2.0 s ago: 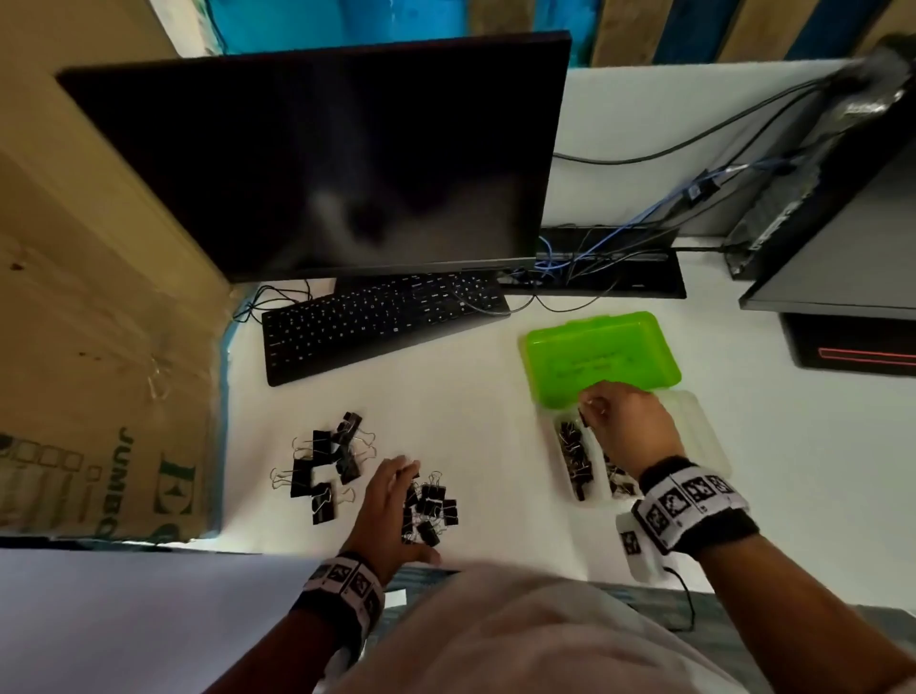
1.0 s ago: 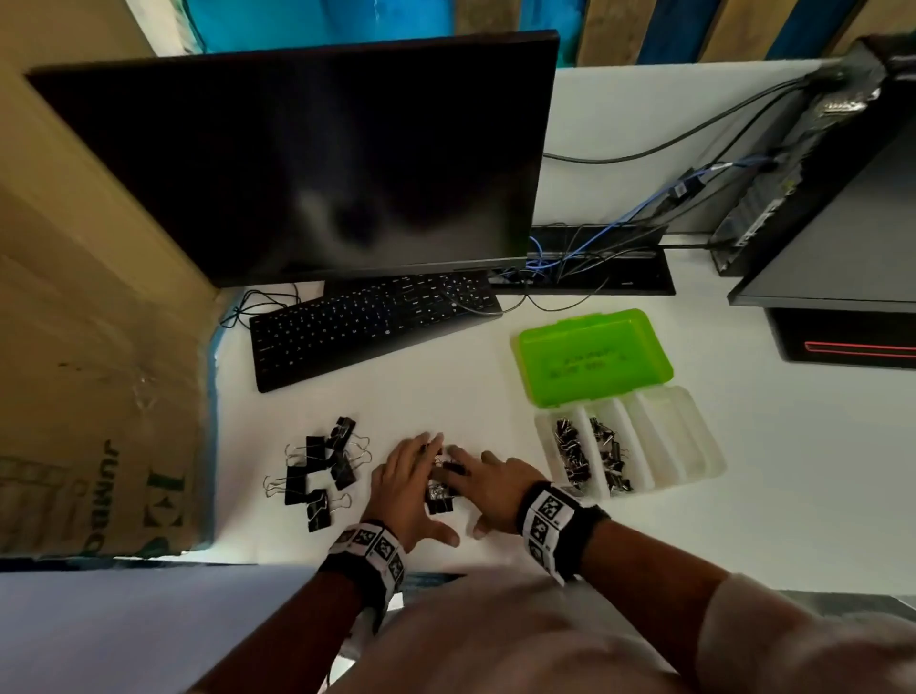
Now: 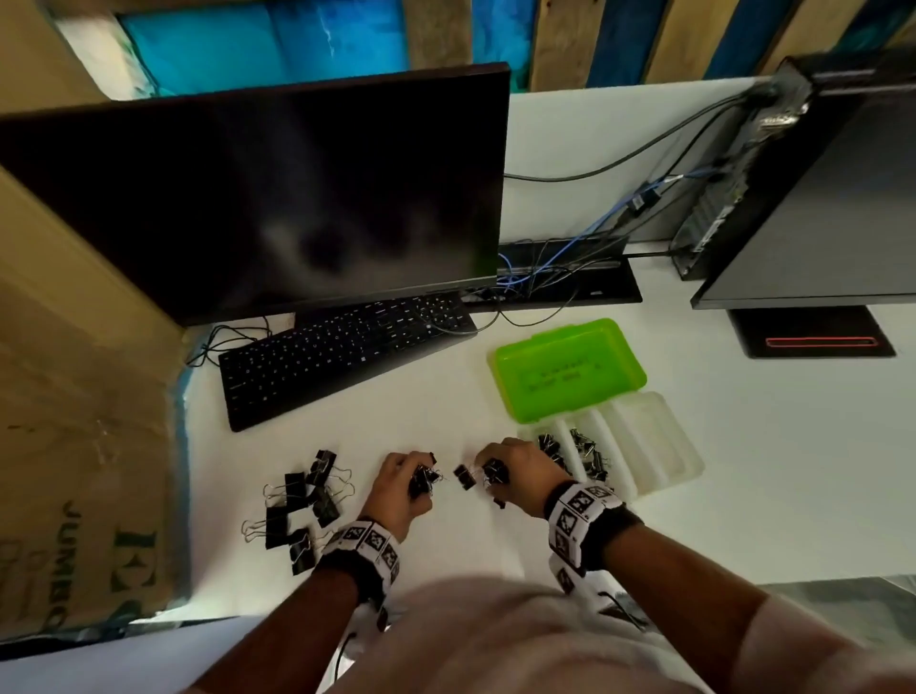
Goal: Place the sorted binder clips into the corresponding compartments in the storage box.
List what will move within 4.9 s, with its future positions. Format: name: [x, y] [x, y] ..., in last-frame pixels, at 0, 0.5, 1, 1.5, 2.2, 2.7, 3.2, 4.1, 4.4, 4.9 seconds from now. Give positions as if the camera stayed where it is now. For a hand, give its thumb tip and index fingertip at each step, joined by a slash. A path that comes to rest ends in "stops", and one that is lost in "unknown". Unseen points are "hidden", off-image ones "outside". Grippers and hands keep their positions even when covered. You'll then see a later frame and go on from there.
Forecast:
bunch of medium black binder clips: [422, 479] [541, 424] [623, 419] [618, 429] [617, 434] [616, 435] stops
bunch of medium black binder clips: [494, 472] [647, 420] [664, 451] [656, 452] [644, 454] [637, 444] [635, 444] [634, 463] stops
single black binder clip: [464, 477] [464, 477] [464, 477] [464, 477] [464, 477] [464, 477] [464, 477] [464, 477] [464, 477] [486, 484]
left hand: [418, 505]/[442, 468] [538, 447]/[550, 416] [620, 447]/[622, 412] [602, 449]/[611, 420] [602, 439]/[622, 411] [615, 411]/[611, 416] [608, 425]/[617, 416] [586, 417]/[627, 394] [442, 425]/[480, 408] [440, 487]/[452, 466]
right hand: [492, 488]/[478, 462] [613, 441]/[608, 409] [636, 469]/[627, 436] [628, 470]/[639, 436] [624, 467]/[631, 441] [622, 449]/[625, 432] [625, 451]/[621, 415] [620, 456]/[615, 423] [564, 441]/[554, 424] [490, 485]/[486, 482]

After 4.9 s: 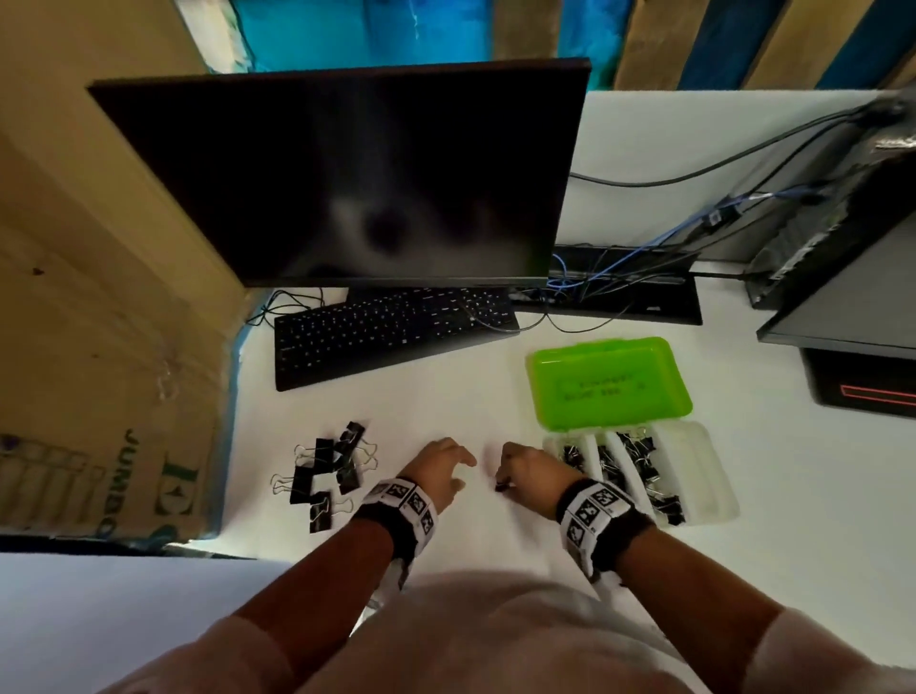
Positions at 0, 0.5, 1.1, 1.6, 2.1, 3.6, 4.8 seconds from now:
bunch of large black binder clips: [312, 484] [312, 484] [312, 484] [312, 484] [317, 462] [490, 412] [715, 455]
bunch of large black binder clips: [349, 455] [349, 455] [349, 455] [349, 455] [379, 464] [713, 459] [718, 493]
left hand: [457, 478]/[472, 460] [480, 468]/[515, 449] [487, 469]/[497, 450] [373, 504]/[306, 430] [351, 494]/[310, 435] [496, 404]/[493, 401] [719, 438]/[731, 420]
right hand: [506, 486]/[503, 482] [667, 469]/[665, 473] [647, 449]/[641, 444] [393, 484]/[368, 436] [393, 455]/[389, 452] [738, 447]/[727, 447] [718, 507]/[713, 472]

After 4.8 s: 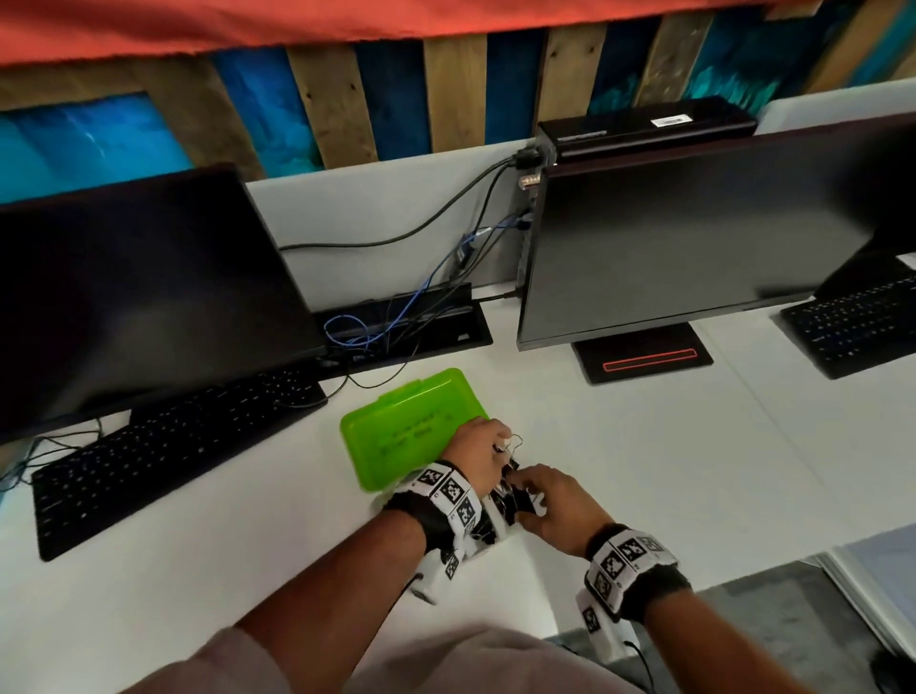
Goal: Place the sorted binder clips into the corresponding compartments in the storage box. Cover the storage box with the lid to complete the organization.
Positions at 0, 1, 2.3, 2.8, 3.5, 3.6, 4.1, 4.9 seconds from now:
green plastic lid: [414, 426] [414, 426] [419, 422] [410, 422] [456, 469] [451, 462] [453, 468] [468, 482]
clear compartment storage box: [481, 522] [481, 522] [481, 522] [449, 516] [464, 529] [462, 528] [460, 533] [487, 533]
bunch of large black binder clips: [518, 499] [504, 487] [505, 495] [505, 495] [505, 495] [505, 495] [505, 495] hidden
left hand: [499, 452]/[508, 430] [460, 468]/[499, 458] [367, 421]/[360, 394] [365, 455]/[343, 430] [418, 535]/[408, 476] [416, 521]/[402, 462] [430, 539]/[425, 476] [442, 575]/[446, 501]
right hand: [519, 514]/[510, 482] [526, 502]/[503, 474] [537, 484]/[521, 472] [524, 488]/[520, 480] [533, 494]/[519, 435] [524, 493]/[515, 435] [502, 488]/[501, 444] [541, 505]/[549, 446]

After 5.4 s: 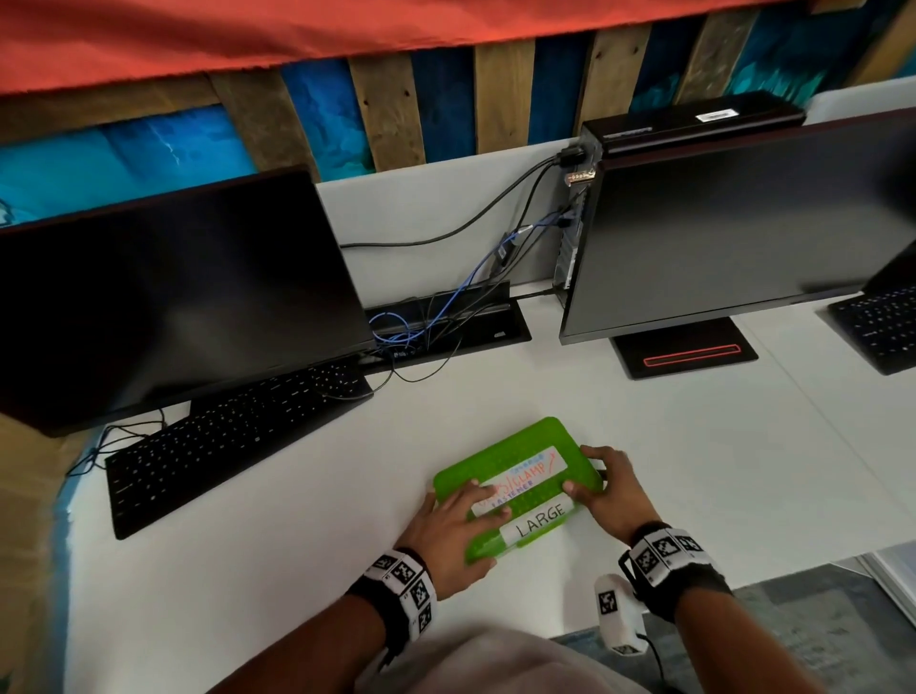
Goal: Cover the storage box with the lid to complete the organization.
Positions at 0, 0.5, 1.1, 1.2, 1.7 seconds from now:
left hand: [493, 559]/[506, 508] [513, 554]/[503, 508] [517, 543]/[507, 475] [516, 548]/[508, 476] [512, 564]/[502, 536]
right hand: [565, 485]/[579, 454] [559, 499]/[588, 462] [560, 581]/[549, 510] [559, 578]/[550, 512] [548, 556]/[546, 512]

